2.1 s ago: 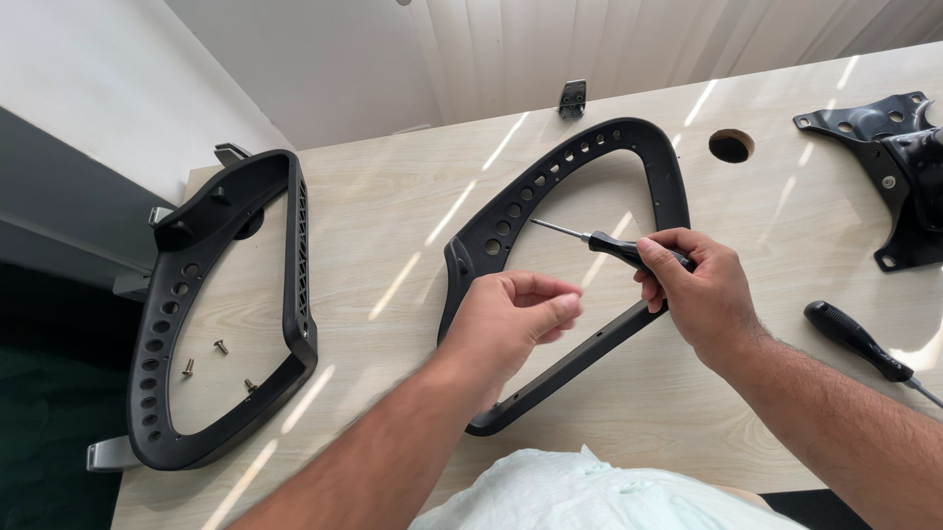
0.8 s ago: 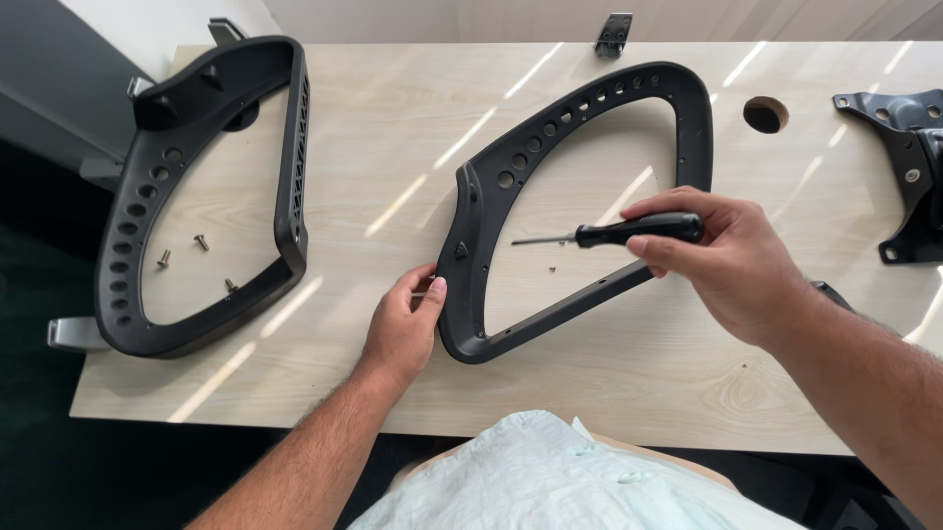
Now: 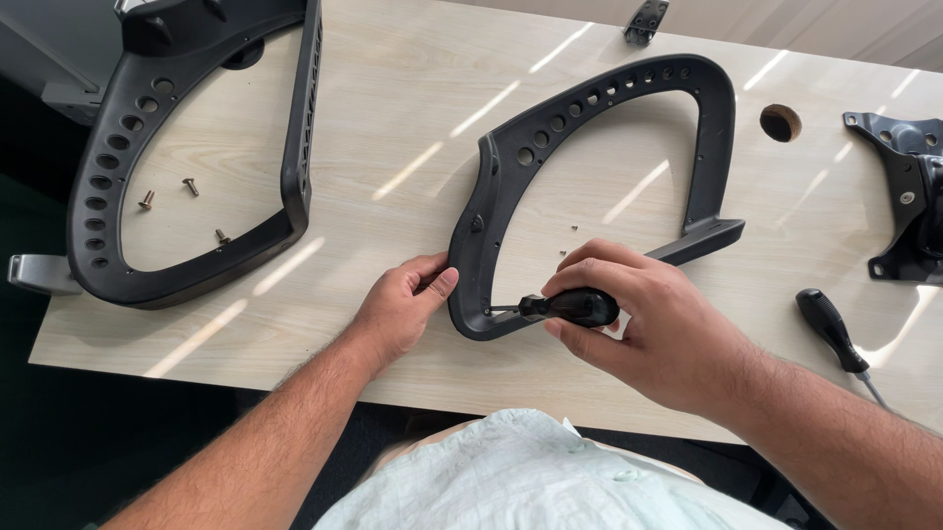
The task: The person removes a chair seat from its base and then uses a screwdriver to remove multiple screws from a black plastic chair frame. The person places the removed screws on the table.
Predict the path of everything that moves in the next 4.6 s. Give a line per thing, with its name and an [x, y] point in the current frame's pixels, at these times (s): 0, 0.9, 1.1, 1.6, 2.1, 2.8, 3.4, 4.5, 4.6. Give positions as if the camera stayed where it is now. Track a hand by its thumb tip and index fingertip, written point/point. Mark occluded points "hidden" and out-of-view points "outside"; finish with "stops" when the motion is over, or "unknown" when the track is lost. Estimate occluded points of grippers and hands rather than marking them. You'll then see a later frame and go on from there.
black-handled screwdriver: [553, 306] [535, 329] [542, 334] [534, 339] [498, 354] [516, 369] [528, 367] [599, 355] [598, 350]
black plastic armrest frame with holes: [533, 140] [527, 142] [525, 140] [519, 143] [519, 140] [515, 145] [528, 144] [481, 169] [480, 164]
left hand: [453, 269]/[455, 261] [457, 276]/[463, 260] [457, 279]/[463, 260] [454, 287]/[461, 265] [456, 287]/[461, 267] [458, 293]/[463, 274] [478, 188]/[452, 174] [488, 223]/[447, 164] [505, 237]/[475, 193]
right hand: [545, 327]/[542, 289] [517, 348]/[526, 315] [539, 363]/[548, 320] [533, 368]/[545, 335] [491, 392]/[506, 366] [501, 410]/[514, 403] [510, 409]/[525, 402] [616, 363]/[636, 371] [610, 360]/[629, 365]

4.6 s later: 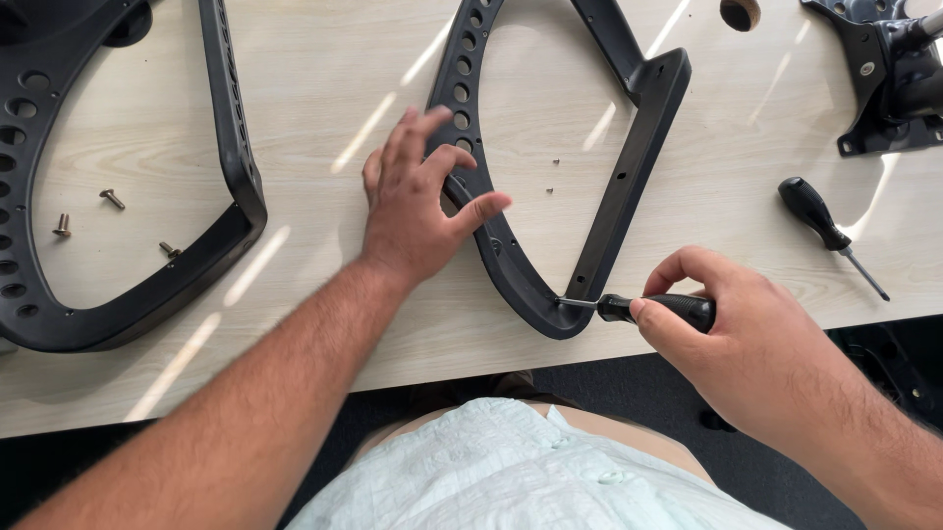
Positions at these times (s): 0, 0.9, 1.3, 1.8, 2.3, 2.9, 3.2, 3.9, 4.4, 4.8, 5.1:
black-handled screwdriver: [634, 309] [644, 292] [651, 302] [654, 302] [649, 305] [648, 307] [656, 289] [640, 290] [637, 301] [636, 294] [643, 292]
black plastic armrest frame with holes: [467, 125] [428, 152] stops
left hand: [509, 204]/[465, 158] [486, 278]/[437, 215] [487, 274]/[433, 206] [489, 271]/[434, 205] [488, 272]/[433, 206] [489, 271]/[433, 207] [489, 271]/[433, 206] [491, 271]/[433, 207] [489, 272]/[433, 205] [535, 268]/[523, 284] [600, 276]/[623, 305]
right hand: [651, 318]/[666, 318] [658, 302]/[668, 303] [674, 319]/[691, 313] [678, 323]/[693, 310] [670, 336]/[677, 322] [658, 343]/[647, 321] [671, 307]/[678, 295] [636, 304]/[655, 297] [663, 336]/[639, 322] [640, 332]/[617, 323] [659, 330]/[634, 318]

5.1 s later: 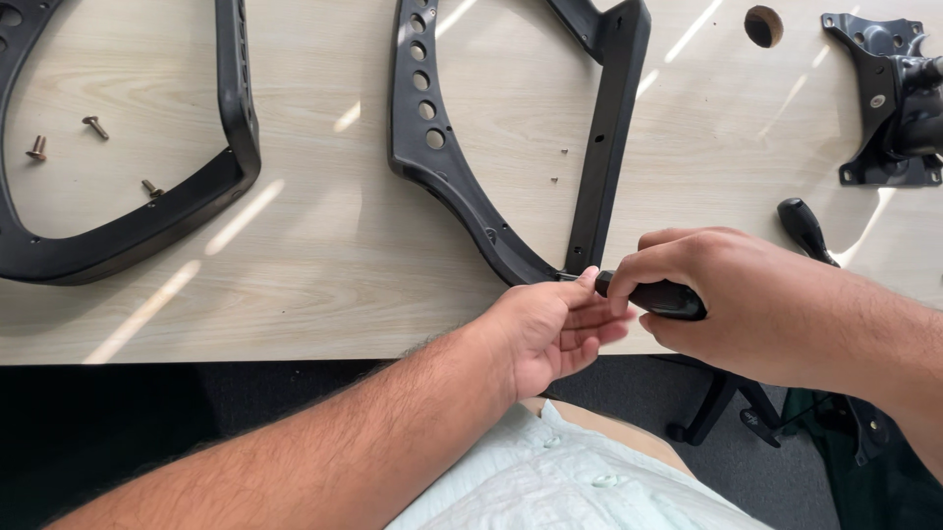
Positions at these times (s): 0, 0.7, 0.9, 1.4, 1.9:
left hand: [591, 271]/[610, 302] [590, 271]/[610, 285] [590, 271]/[612, 285] [587, 265]/[607, 286] [619, 254]/[629, 290]
right hand: [646, 329]/[621, 315] [657, 276]/[695, 328] [656, 284]/[694, 322] [636, 322]/[691, 325] [647, 328]/[692, 319]

